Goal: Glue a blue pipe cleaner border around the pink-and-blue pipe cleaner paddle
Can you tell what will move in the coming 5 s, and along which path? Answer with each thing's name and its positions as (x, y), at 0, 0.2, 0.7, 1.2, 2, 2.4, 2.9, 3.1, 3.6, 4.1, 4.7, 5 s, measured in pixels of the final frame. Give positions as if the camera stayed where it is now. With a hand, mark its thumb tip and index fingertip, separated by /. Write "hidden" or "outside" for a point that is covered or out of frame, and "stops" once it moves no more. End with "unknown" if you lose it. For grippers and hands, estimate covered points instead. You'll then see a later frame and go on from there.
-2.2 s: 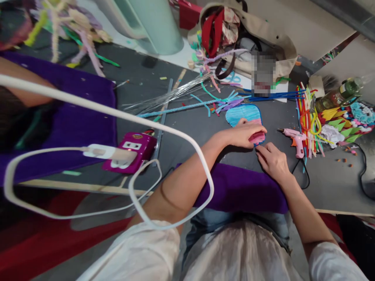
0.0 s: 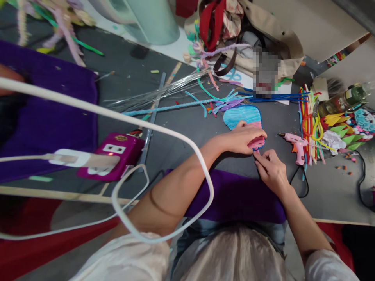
left hand: (253, 150)/(264, 142) (253, 150)/(264, 142) (252, 149)/(264, 142) (252, 149)/(264, 142) (252, 149)/(264, 142) (247, 151)/(265, 142) (247, 149)/(264, 143) (248, 149)/(264, 143) (245, 153)/(264, 144) stops

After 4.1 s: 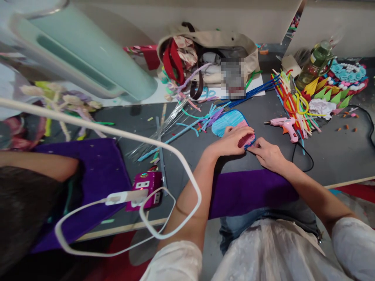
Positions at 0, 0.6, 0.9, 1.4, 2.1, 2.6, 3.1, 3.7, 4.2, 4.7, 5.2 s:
left hand: (242, 150)/(255, 136) (243, 150)/(254, 137) (243, 149)/(255, 136) (245, 151)/(254, 136) (248, 151)/(254, 136) (248, 150)/(254, 136) (249, 150)/(255, 136) (247, 146)/(254, 136) (245, 144)/(254, 136) stops

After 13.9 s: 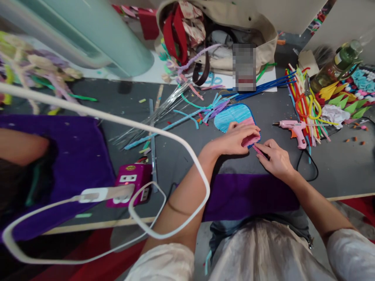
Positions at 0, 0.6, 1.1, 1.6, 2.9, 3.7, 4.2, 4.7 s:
right hand: (260, 154)/(254, 144) (257, 157)/(250, 148) (257, 156)/(249, 149) (256, 157)/(248, 149) (255, 158)/(248, 150) (258, 154)/(253, 149) (258, 153)/(256, 152) (300, 136)/(299, 138)

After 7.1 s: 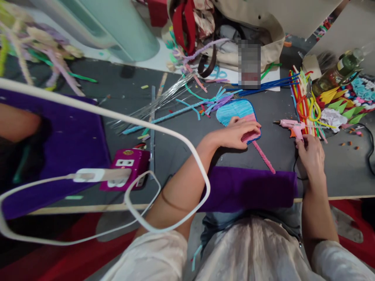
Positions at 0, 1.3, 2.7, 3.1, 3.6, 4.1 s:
pink hot glue gun: (294, 128) (271, 131) (271, 139) stops
right hand: (298, 139)/(301, 137) (270, 139)/(274, 135) (270, 145)/(271, 142) (269, 146)/(267, 142) stops

